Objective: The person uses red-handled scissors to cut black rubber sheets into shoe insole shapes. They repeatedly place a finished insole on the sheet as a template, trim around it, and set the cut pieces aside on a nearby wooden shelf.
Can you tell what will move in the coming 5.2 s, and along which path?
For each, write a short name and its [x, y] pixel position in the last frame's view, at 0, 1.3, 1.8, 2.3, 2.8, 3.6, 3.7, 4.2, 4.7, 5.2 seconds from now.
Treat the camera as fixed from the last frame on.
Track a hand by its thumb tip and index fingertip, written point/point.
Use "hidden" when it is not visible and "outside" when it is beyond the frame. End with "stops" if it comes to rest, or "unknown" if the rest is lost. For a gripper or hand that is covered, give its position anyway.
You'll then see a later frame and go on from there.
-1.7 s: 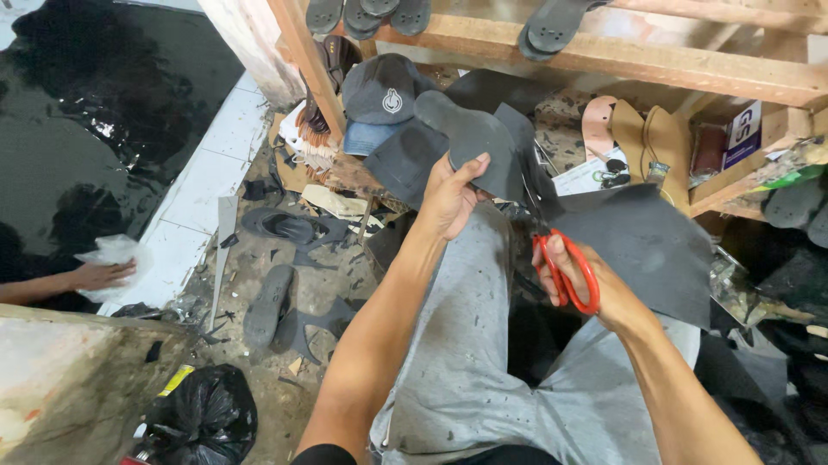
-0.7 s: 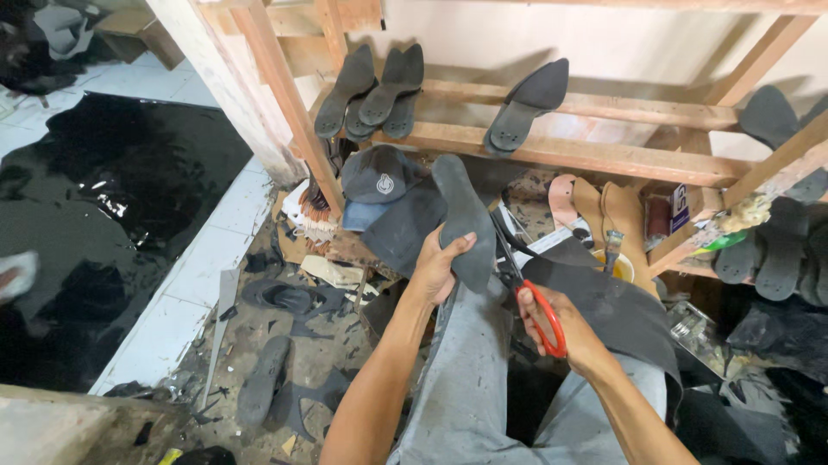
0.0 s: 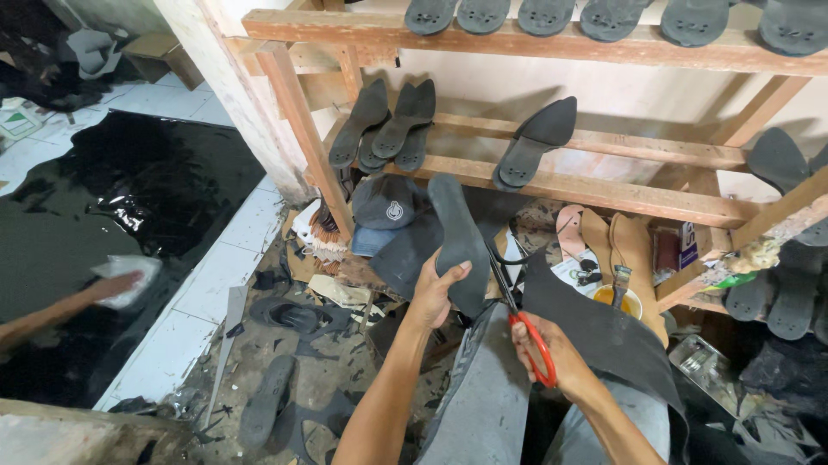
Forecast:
red-handled scissors: [517, 323] [537, 290] [571, 272] [592, 273] [635, 282] [635, 257] [636, 214] [640, 166] [652, 172] [652, 172]
black pointed insole: [459, 243] [493, 285] [504, 298] [521, 285] [520, 130] [531, 131] stops
black rubber sheet: [602, 336] [597, 310] [597, 310] [597, 310] [597, 310] [587, 303] [594, 307] [551, 283] [528, 255] [482, 274]
left hand: [468, 265]/[467, 246] [483, 261]/[489, 228] [489, 271]/[494, 267] [518, 302]/[516, 276] [518, 146]/[500, 134] [536, 308]/[511, 301] [529, 310]/[513, 304] [497, 299]/[488, 269] [502, 290]/[497, 259] [507, 300]/[498, 285]
right hand: [517, 319]/[518, 343] [509, 306]/[509, 298] [522, 285]/[537, 272] [541, 277]/[560, 270] [592, 280]/[595, 275] [622, 258]/[625, 271] [626, 224]/[643, 228] [631, 171]/[668, 165] [495, 227]/[503, 212] [381, 129]/[404, 111]

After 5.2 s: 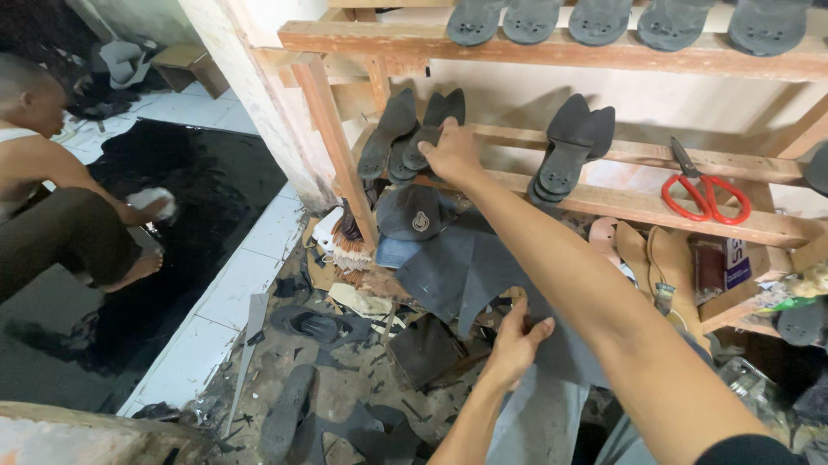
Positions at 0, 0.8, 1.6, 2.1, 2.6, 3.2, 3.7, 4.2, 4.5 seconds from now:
black rubber sheet: [550, 310] [571, 330] [774, 383] [793, 390] [743, 355] [765, 355] [721, 337] [794, 359] outside
black pointed insole: [431, 129] [470, 133] [633, 385] [611, 381] [619, 362] [615, 359] [621, 355] stops
left hand: [551, 324]/[540, 306] [565, 341]/[567, 332] [600, 322]/[622, 328] [597, 323]/[624, 331] [589, 302]/[603, 301] [595, 298]/[612, 299] [585, 292]/[598, 292] [595, 293]/[610, 293] [607, 292]/[625, 295]
right hand: [418, 144]/[442, 125] [486, 160]/[458, 149] [653, 441]/[657, 422] [629, 427]/[634, 414] [639, 405]/[642, 393] [634, 400]/[638, 390] [637, 402]/[644, 390] [644, 402]/[649, 390] [654, 401]/[661, 391]

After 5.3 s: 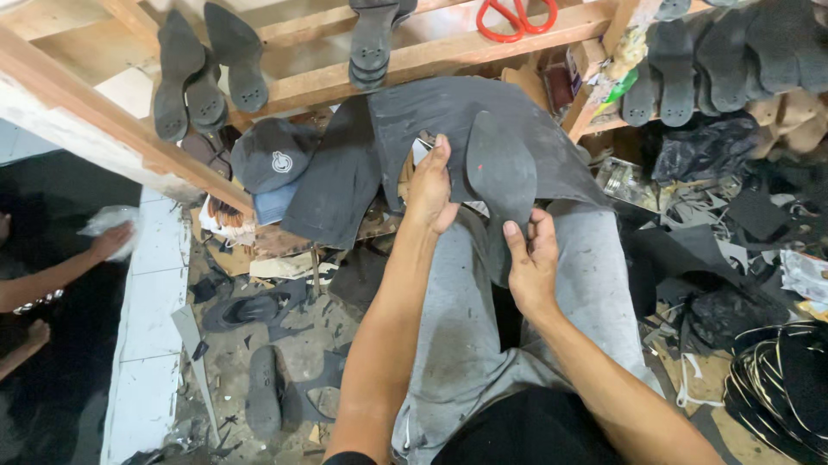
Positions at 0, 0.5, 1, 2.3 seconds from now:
black pointed insole: [501, 187] [493, 190] [487, 196] [478, 199]
left hand: [440, 141]/[463, 135] [439, 143]/[462, 139] [437, 144]/[461, 141] [468, 163]/[466, 148]
right hand: [508, 223]/[516, 211] [500, 227]/[508, 215] [495, 227]/[502, 217] [495, 220]/[495, 209]

